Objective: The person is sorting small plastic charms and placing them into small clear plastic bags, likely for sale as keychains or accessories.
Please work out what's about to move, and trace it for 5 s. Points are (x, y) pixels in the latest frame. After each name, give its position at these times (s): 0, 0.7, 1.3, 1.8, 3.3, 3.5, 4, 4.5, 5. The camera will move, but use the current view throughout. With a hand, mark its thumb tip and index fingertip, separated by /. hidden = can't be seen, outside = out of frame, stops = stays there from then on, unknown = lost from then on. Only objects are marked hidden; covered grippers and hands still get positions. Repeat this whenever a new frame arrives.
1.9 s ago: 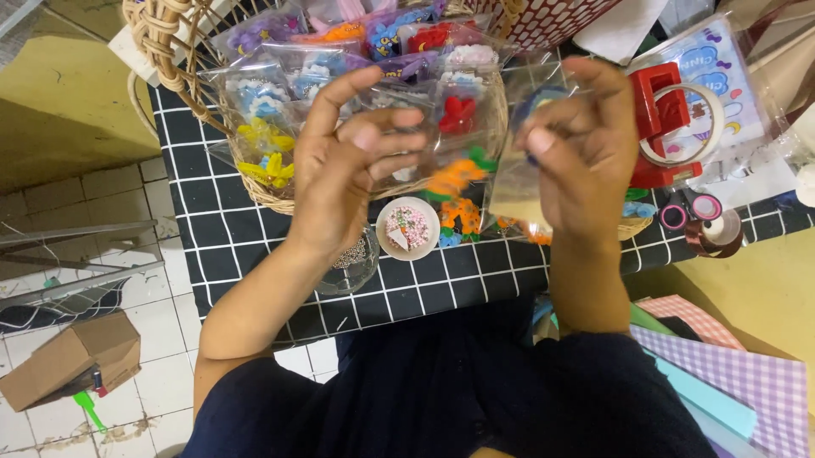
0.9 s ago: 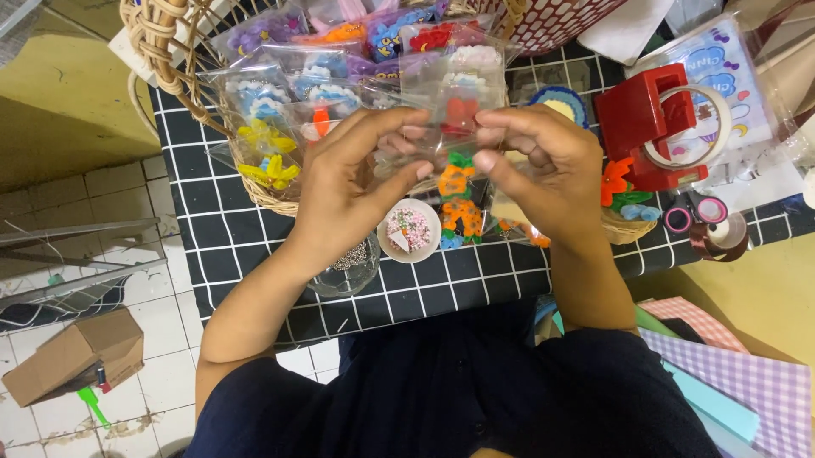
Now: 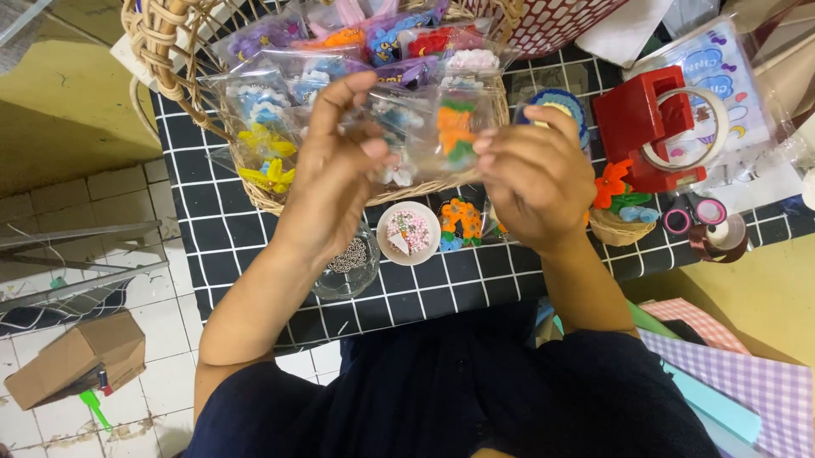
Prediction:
clear bag containing an orange flower charm: (446, 132) (448, 154) (426, 131) (422, 129) (422, 126) (423, 126) (426, 130) stops
left hand: (386, 153)/(367, 79) (426, 190)/(396, 87) (409, 170)/(363, 72) (406, 167)/(359, 68) (403, 163)/(355, 67) (404, 163)/(357, 65) (407, 166)/(362, 65) stops
right hand: (484, 158)/(487, 161) (497, 212)/(500, 224) (677, 170)/(700, 164) (692, 166)/(703, 162) (711, 171)/(703, 163) (716, 176)/(701, 163) (695, 193)/(689, 172) (693, 211)/(682, 177) (678, 203)/(701, 186)

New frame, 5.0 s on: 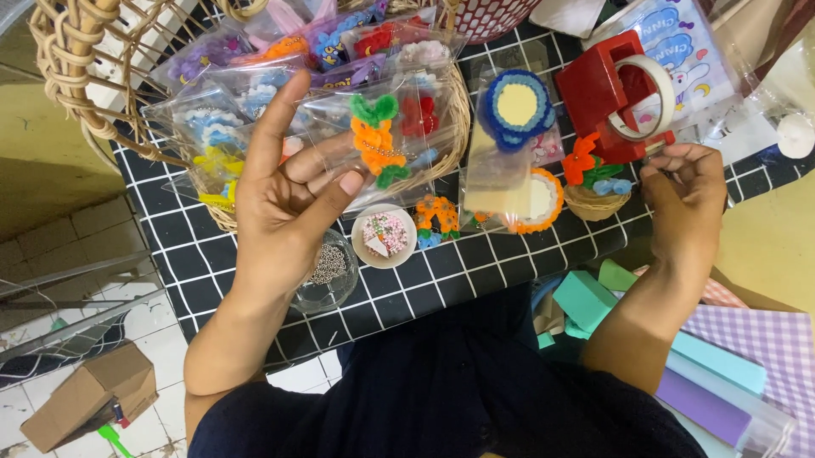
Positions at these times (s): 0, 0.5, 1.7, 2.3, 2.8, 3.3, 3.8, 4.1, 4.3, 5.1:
clear bag containing an orange flower charm: (371, 141) (370, 143) (371, 144) (389, 152) (400, 161) (397, 170) (390, 176) (390, 175) (389, 174) (403, 182)
left hand: (357, 179)/(295, 83) (357, 179)/(297, 87) (359, 183)/(301, 89) (371, 185)/(328, 97) (382, 197)/(350, 112) (376, 201)/(371, 137) (375, 197)/(371, 132) (378, 197)/(373, 132) (381, 201)/(379, 135) (380, 203)/(389, 145)
right hand: (649, 171)/(670, 151) (658, 150)/(683, 151) (646, 161)/(662, 144) (666, 159)/(653, 137) (655, 172)/(667, 159) (473, 182)/(447, 181) (446, 163)/(371, 150) (435, 166)/(348, 158) (410, 170)/(343, 145) (425, 180)/(402, 141)

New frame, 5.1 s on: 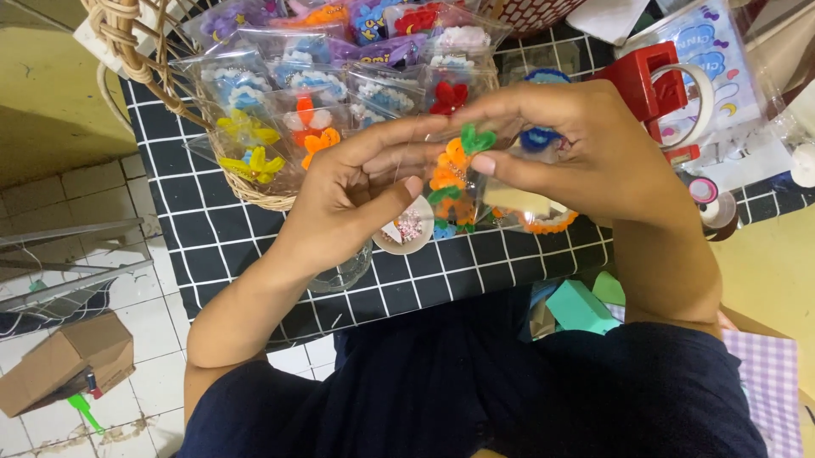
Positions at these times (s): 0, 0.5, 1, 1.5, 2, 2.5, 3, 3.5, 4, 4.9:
clear bag containing an orange flower charm: (448, 164) (608, 115) (495, 135) (395, 130) (481, 176) (544, 178) (531, 164) (529, 162) (536, 151) (547, 119)
left hand: (421, 183)/(439, 125) (373, 151)/(375, 72) (365, 134)/(364, 63) (358, 123)/(347, 74) (419, 156)/(429, 147) (265, 108)/(271, 81) (266, 109)/(274, 87) (267, 111)/(276, 90) (265, 116)/(275, 98) (265, 107)/(277, 87)
right hand: (471, 164)/(452, 122) (615, 145)/(637, 137) (515, 167)/(523, 167) (463, 138)/(504, 40) (508, 156)/(507, 143) (576, 153)/(568, 142) (546, 170)/(583, 105) (531, 207)/(534, 203) (567, 201)/(550, 198) (589, 175)/(579, 168)

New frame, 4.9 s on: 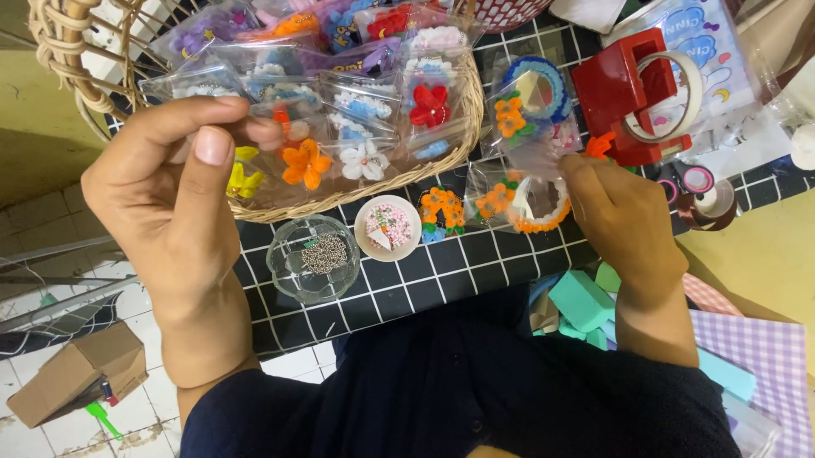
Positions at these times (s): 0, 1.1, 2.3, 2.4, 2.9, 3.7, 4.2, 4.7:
clear bag containing an orange flower charm: (522, 121) (512, 76) stops
small clear plastic bag: hidden (652, 60) (388, 133) stops
orange flower charm with green leaves: (446, 207) (446, 207) (446, 207) (432, 212) (470, 197) (468, 215) (453, 197) (444, 191)
left hand: (221, 130)/(235, 107) (259, 138)/(272, 118) (390, 165)/(392, 138) (391, 164)/(390, 135) (387, 160)/(383, 126) (396, 171)/(384, 129) (406, 175)/(393, 140) (405, 177)/(392, 140)
right hand: (578, 169)/(568, 163) (740, 16)/(781, 10) (449, 214)/(431, 194) (441, 216)/(424, 198) (481, 181)/(479, 175) (482, 230)/(497, 225) (455, 210)/(476, 214) (448, 203)/(466, 206)

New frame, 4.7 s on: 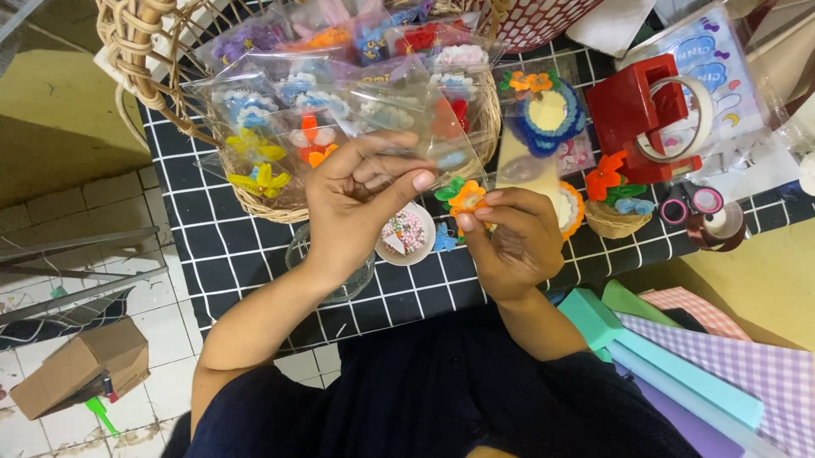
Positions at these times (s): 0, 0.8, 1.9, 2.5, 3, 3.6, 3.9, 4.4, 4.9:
small clear plastic bag: (415, 134) (423, 131) (411, 114) (426, 120) (410, 125) (417, 136) (418, 132) (410, 139) (404, 143)
orange flower charm with green leaves: (463, 197) (466, 181) (464, 177) (461, 177) (449, 185) (443, 180) (443, 176) (427, 171) (412, 170)
left hand: (427, 181)/(416, 146) (438, 190)/(429, 150) (452, 212)/(444, 150) (461, 235)/(464, 174) (437, 194)/(442, 130) (452, 206)/(456, 144) (455, 212)/(460, 148) (450, 203)/(450, 182) (450, 213)/(444, 168)
right hand: (464, 210)/(483, 213) (466, 203)/(508, 209) (479, 194)/(524, 171) (482, 200)/(503, 190) (471, 198)/(499, 180) (467, 191)/(499, 183) (465, 195)/(493, 178) (469, 199)/(481, 187) (471, 194)/(472, 185)

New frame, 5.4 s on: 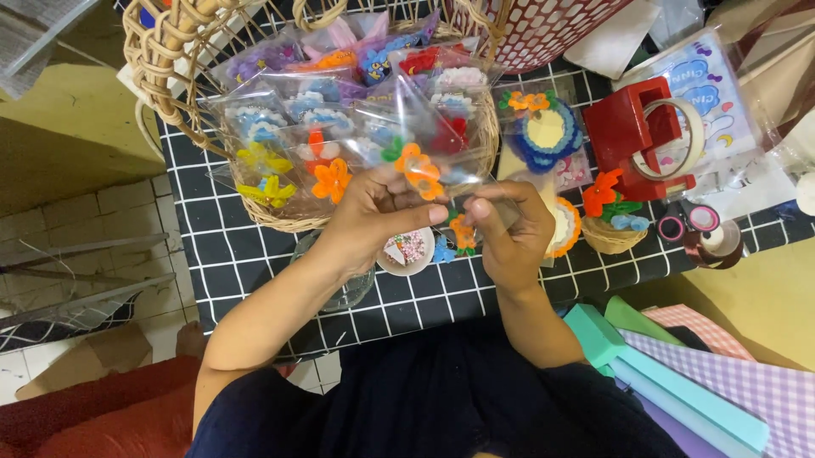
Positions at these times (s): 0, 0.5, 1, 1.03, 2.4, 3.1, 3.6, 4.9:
small clear plastic bag: (418, 142) (413, 149) (440, 162) (440, 163) (425, 148) (419, 159) (413, 118) (380, 166)
orange flower charm with green leaves: (414, 167) (404, 168) (404, 160) (404, 160) (446, 178) (437, 195) (433, 175) (397, 180)
left hand: (448, 215)/(445, 174) (441, 199)/(442, 180) (405, 169)/(411, 132) (405, 170)/(409, 131) (399, 181)/(401, 172) (374, 161)/(359, 123) (395, 178)/(381, 137) (357, 165)/(332, 158)
right hand: (479, 202)/(480, 193) (478, 204)/(483, 192) (559, 219)/(495, 159) (533, 217)/(500, 156) (453, 155)/(446, 116) (465, 136)/(477, 106) (448, 164)/(435, 101) (420, 196)/(413, 77)

